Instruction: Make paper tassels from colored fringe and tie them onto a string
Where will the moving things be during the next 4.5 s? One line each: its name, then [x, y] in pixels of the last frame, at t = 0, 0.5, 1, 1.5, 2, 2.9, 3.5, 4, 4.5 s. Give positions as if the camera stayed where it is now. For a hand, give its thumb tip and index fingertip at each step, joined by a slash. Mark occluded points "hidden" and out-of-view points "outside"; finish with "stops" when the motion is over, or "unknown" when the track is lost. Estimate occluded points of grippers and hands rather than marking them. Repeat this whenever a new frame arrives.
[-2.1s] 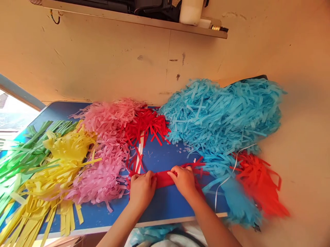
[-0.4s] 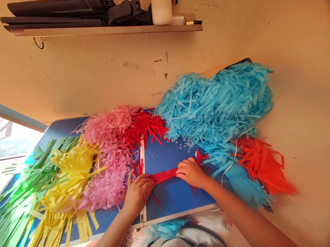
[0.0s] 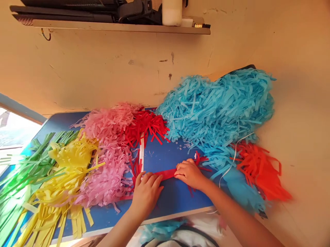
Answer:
left hand: [158, 183]/[160, 179] [154, 176]/[153, 183] [155, 176]/[158, 175] [160, 180]/[161, 177] [156, 177]/[159, 179] [154, 177]/[153, 181] [162, 180]/[164, 179] [162, 175]/[163, 178] [159, 179]/[159, 181]
right hand: [175, 176]/[175, 178] [175, 169]/[180, 176] [181, 166]/[182, 166] [172, 173]/[174, 176] [171, 173]/[172, 176] [177, 169]/[179, 172] [171, 171]/[172, 175] [169, 173]/[170, 176] [179, 173]/[181, 176]

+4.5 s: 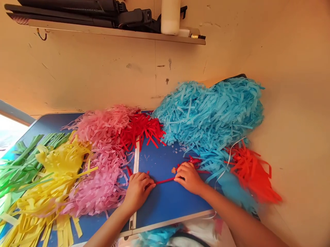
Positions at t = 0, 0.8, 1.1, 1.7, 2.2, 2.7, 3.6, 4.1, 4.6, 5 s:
red fringed paper tassel: [164, 181] [164, 181] [164, 181] [176, 222] [172, 221] [152, 221] [167, 211] [170, 220] [171, 226] [167, 230]
left hand: [154, 183]/[154, 185] [160, 184]/[164, 184] [161, 182]/[164, 183] [166, 197]/[170, 199] [167, 201]/[172, 196] [149, 184]/[148, 190] [170, 184]/[170, 188] [173, 191]/[175, 194] [173, 190]/[177, 191] [172, 191]/[176, 194]
right hand: [174, 177]/[177, 180] [167, 181]/[167, 184] [165, 180]/[167, 184] [171, 203]/[174, 203] [169, 197]/[172, 197] [183, 152]/[180, 150] [172, 184]/[168, 181] [175, 186]/[174, 186] [178, 188]/[179, 186] [178, 189]/[179, 189]

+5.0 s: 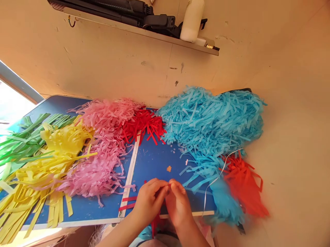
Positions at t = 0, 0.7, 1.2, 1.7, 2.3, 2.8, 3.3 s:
red fringed paper tassel: [156, 220] [158, 217] [157, 212] [155, 217] [159, 188] [165, 195] [172, 203]
white string: [222, 172] [222, 172] [222, 172] [222, 172] [222, 172] [223, 168] [216, 194]
left hand: [167, 185]/[170, 189] [165, 189]/[166, 192] [167, 191]/[168, 188] [168, 190]/[171, 189] [173, 190]/[169, 194] unknown
right hand: [172, 185]/[172, 185] [170, 187]/[169, 189] [172, 188]/[172, 191] [175, 190]/[173, 192] [191, 176]/[189, 172] [235, 152]/[230, 154] [209, 168]/[207, 174]

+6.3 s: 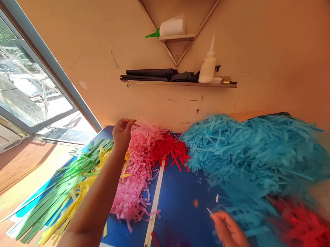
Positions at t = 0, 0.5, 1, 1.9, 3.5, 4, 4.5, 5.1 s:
pink paper tassel: [143, 136] outside outside outside outside stops
yellow fringed paper sheet: [106, 158] [106, 158] [106, 158] [106, 158] [106, 158] [107, 165] [108, 167] [104, 168]
left hand: [136, 125]/[136, 125] [189, 207]/[185, 209] [190, 217]/[187, 218] [189, 215]/[187, 215] [112, 189]/[115, 184] [98, 171]/[94, 176] [100, 165]/[100, 169] [99, 163]/[98, 168]

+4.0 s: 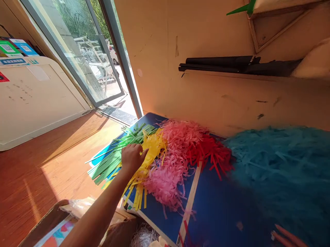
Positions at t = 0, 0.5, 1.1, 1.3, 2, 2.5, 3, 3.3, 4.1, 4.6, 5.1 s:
yellow fringed paper sheet: [151, 146] [151, 148] [148, 147] [148, 147] [150, 149] [151, 149] [148, 151] [138, 150] [199, 142] [220, 198] [219, 208]
left hand: [147, 149]/[141, 152] [147, 144]/[146, 148] [147, 143]/[145, 146] [148, 142]/[145, 147] [150, 158]/[148, 154] [150, 158]/[148, 151] [142, 151]/[142, 151] [126, 135]/[126, 134] [204, 154]/[207, 154] [213, 209]/[224, 211] [212, 224]/[221, 223]

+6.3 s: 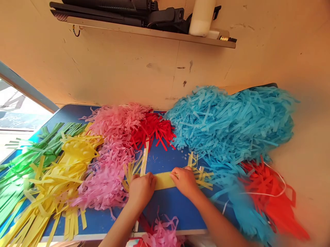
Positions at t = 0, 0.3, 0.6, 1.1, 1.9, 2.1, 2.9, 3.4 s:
yellow fringed paper sheet: [163, 180] [163, 180] [166, 179] [164, 177] [162, 175] [162, 174] [163, 173] [166, 175]
left hand: [153, 176]/[151, 181] [154, 175]/[150, 180] [156, 179]/[158, 178] [150, 180]/[155, 179] [153, 174]/[148, 181] [153, 172]/[148, 178] [157, 178]/[158, 178] [156, 177]/[158, 179]
right hand: [172, 173]/[172, 177] [171, 173]/[172, 176] [175, 174]/[171, 171] [178, 181]/[171, 178] [173, 170]/[176, 175] [172, 170]/[176, 175] [170, 172]/[170, 174] [175, 176]/[176, 177]

